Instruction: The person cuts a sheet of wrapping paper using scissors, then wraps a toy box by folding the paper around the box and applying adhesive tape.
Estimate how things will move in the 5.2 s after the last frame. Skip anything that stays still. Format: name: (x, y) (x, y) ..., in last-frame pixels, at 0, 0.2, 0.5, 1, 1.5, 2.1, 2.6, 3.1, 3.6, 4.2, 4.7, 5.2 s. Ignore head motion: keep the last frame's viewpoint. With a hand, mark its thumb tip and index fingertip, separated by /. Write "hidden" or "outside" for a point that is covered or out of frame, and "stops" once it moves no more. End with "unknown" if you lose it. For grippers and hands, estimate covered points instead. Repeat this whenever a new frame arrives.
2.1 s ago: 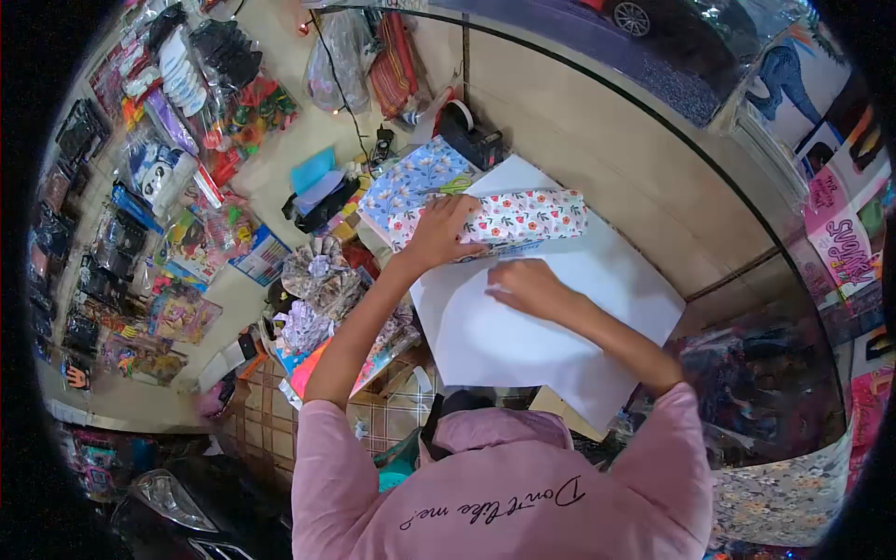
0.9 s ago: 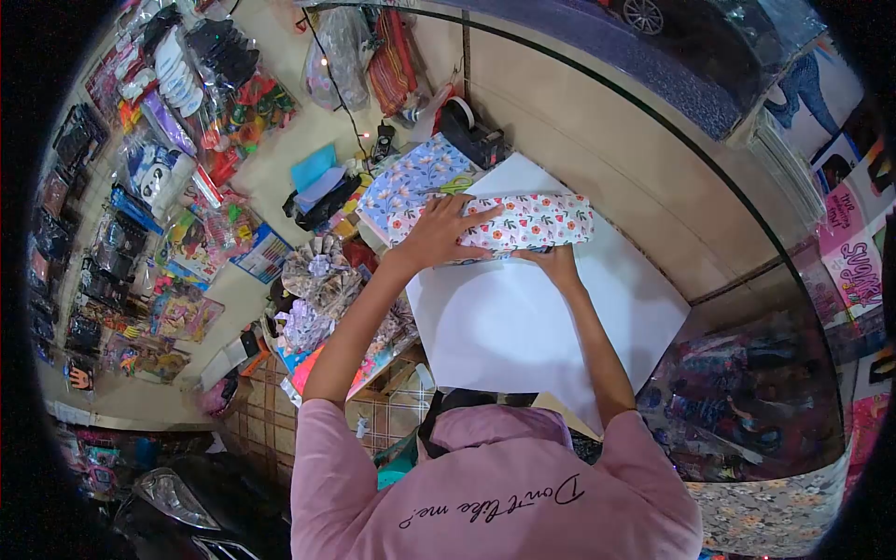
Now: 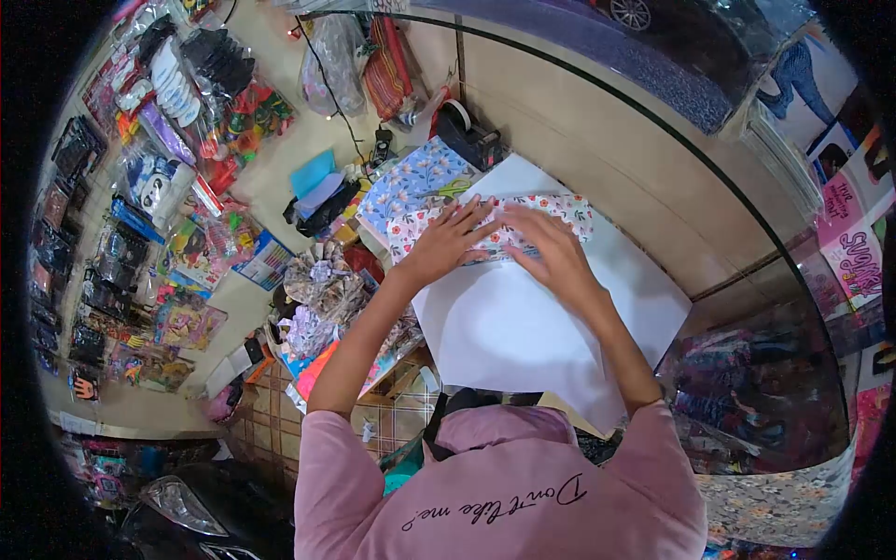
white floral wrapping paper: (504, 283) (499, 282) (500, 281) (501, 279) (497, 280) (494, 279) (496, 278) (496, 280) (500, 285) (499, 292) (476, 255) (486, 232)
toy box: (496, 258) (493, 256) (492, 257) (489, 258) (480, 260) (474, 259) (480, 259) (483, 257) (495, 254) (494, 256) hidden hidden
left hand: (486, 258)/(504, 219) (488, 257)/(499, 217) (488, 257)/(496, 219) (461, 259)/(470, 216) (392, 272)/(389, 255) (409, 267)/(353, 225) (405, 276)/(382, 220) (469, 256)/(483, 219) (469, 252)/(487, 224) (467, 254)/(480, 227) (454, 253)/(456, 228) (409, 208)/(421, 209)
right hand: (512, 254)/(508, 213) (503, 238)/(497, 200) (501, 243)/(498, 205) (497, 249)/(494, 209) (496, 248)/(484, 214) (498, 249)/(484, 215) (499, 248)/(486, 213) (498, 250)/(485, 214) (492, 385)/(477, 349) (515, 398)/(510, 384) (492, 223)/(496, 216) (489, 199)/(487, 194)

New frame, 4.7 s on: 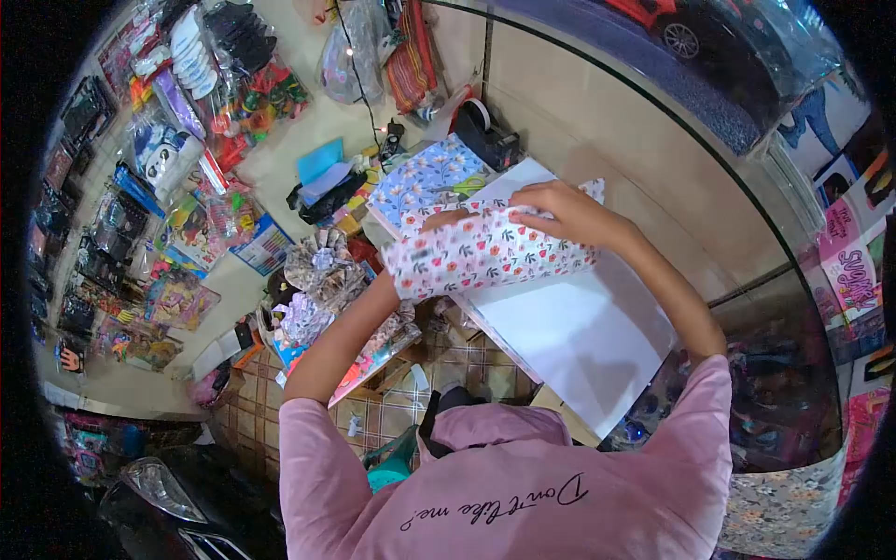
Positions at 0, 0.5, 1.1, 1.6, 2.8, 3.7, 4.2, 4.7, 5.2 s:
white floral wrapping paper: (493, 252) (502, 231) (502, 234) (507, 239) (508, 232) (506, 251) stops
left hand: (468, 249)/(472, 224) (428, 200)/(437, 202) (401, 153)/(437, 186) (522, 264)/(512, 209) (500, 266)/(506, 211) (497, 246)/(498, 221) (499, 247)/(495, 228) (500, 236)/(494, 226) (499, 240)/(493, 231)
right hand: (516, 221)/(518, 214) (508, 198)/(505, 193) (501, 203)/(495, 195) (501, 210)/(498, 201) (505, 205)/(506, 202) (513, 240)/(511, 230) (528, 244)/(532, 237) (527, 241)/(529, 235) (520, 238)/(528, 223)

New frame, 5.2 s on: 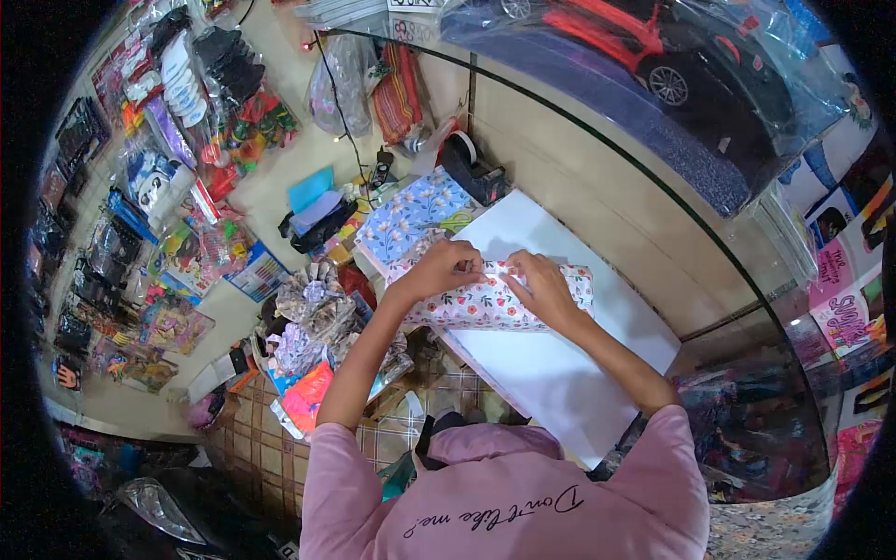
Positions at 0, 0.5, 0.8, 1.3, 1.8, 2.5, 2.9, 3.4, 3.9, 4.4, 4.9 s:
white floral wrapping paper: (490, 298) (490, 297) (493, 295) (495, 296) (494, 294) (493, 297) (495, 297) (501, 296) (497, 311) (481, 317) (481, 313)
left hand: (483, 283)/(476, 274) (487, 288)/(483, 252) (493, 329)/(493, 258) (494, 328)/(492, 268) (490, 322)/(482, 285) (492, 285)/(476, 273) (487, 281)/(475, 269) (523, 341)/(492, 295) (495, 349)/(498, 280) (467, 266)/(465, 264) (461, 261)/(458, 260)
right hand: (503, 281)/(511, 265) (508, 276)/(513, 265) (506, 277)/(514, 264) (513, 320)/(512, 274) (512, 320)/(512, 285) (509, 283)/(516, 276) (510, 282)/(523, 278) (533, 290)/(548, 291) (507, 341)/(508, 336) (486, 322)/(477, 296) (465, 303)/(478, 303)

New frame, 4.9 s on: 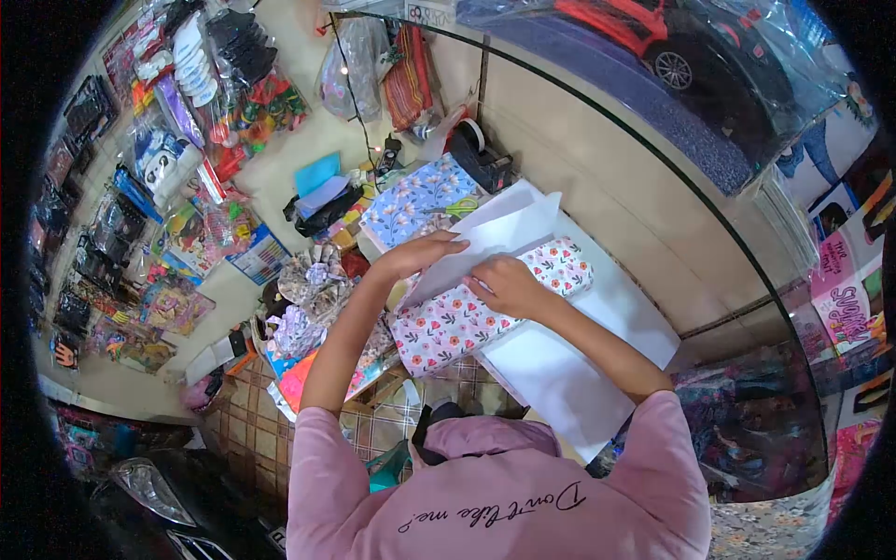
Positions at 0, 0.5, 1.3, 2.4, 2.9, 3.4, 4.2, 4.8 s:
white floral wrapping paper: (483, 297) (483, 298) (484, 297) (494, 284) (492, 284) (490, 285) (484, 277) (469, 249)
left hand: (466, 244)/(462, 244) (469, 242)/(468, 241) (472, 249)/(469, 247) (477, 295)/(489, 261) (480, 304)/(489, 273) (482, 320)/(490, 283) (473, 308)/(477, 275) (453, 277)/(457, 250)
right hand: (468, 286)/(480, 287) (456, 280)/(485, 284) (482, 309)/(497, 272) (502, 317)/(512, 286) (498, 319)/(494, 282) (500, 317)/(496, 285) (500, 305)/(492, 279) (487, 250)/(486, 229)

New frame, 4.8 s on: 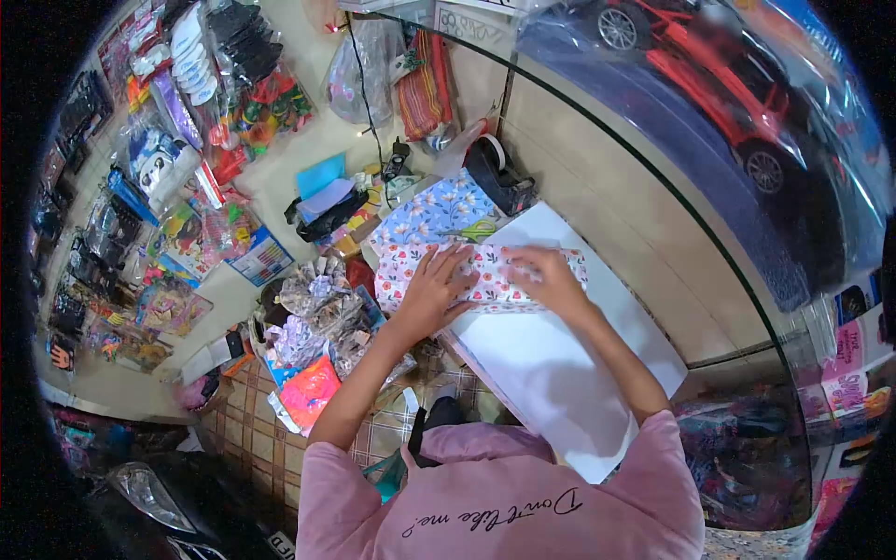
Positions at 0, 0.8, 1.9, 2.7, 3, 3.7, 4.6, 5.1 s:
white floral wrapping paper: (486, 277) (477, 269) (470, 266) stops
black tape dispenser: (498, 175) (483, 169) (474, 177) stops
piece of clear tape: hidden hidden hidden (483, 202) (483, 210) (483, 264) (470, 260) (471, 260)
left hand: (469, 304)/(473, 278) (458, 305)/(471, 276) (458, 299)/(468, 274) (458, 299)/(470, 273) (456, 296)/(473, 270) (456, 295)/(462, 256) (459, 294)/(458, 250) (457, 295)/(458, 258)
right hand: (505, 279)/(504, 256) (481, 199)/(507, 149) (492, 188)/(488, 190) (481, 200)/(478, 205) (482, 205)/(481, 212) (485, 273)/(486, 278) (470, 275)/(483, 280) (473, 275)/(485, 280)

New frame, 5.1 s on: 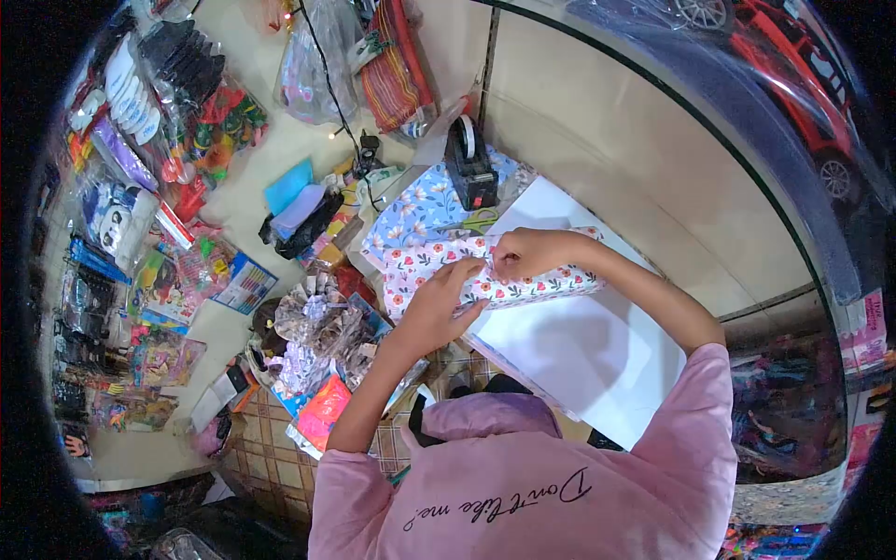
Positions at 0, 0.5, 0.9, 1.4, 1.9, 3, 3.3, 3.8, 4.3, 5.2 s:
white floral wrapping paper: (493, 276) (495, 276) (495, 275) (496, 274) (499, 273) (500, 272) (496, 272) (490, 271) (504, 297) (558, 303)
left hand: (484, 305)/(478, 264) (483, 305)/(479, 267) (483, 305)/(482, 268) (484, 305)/(483, 267) (480, 305)/(497, 280) (482, 305)/(506, 281) (439, 296)/(444, 275) (398, 334)/(404, 337) (458, 349)/(429, 283) (476, 287)/(466, 257)
right hand: (495, 278)/(508, 281) (494, 279)/(509, 278) (497, 284)/(518, 277) (502, 281)/(525, 278) (511, 278)/(524, 279) (557, 295)/(527, 286) (563, 301)/(547, 285) (519, 301)/(476, 230) (573, 312)/(533, 230) (613, 312)/(667, 283)

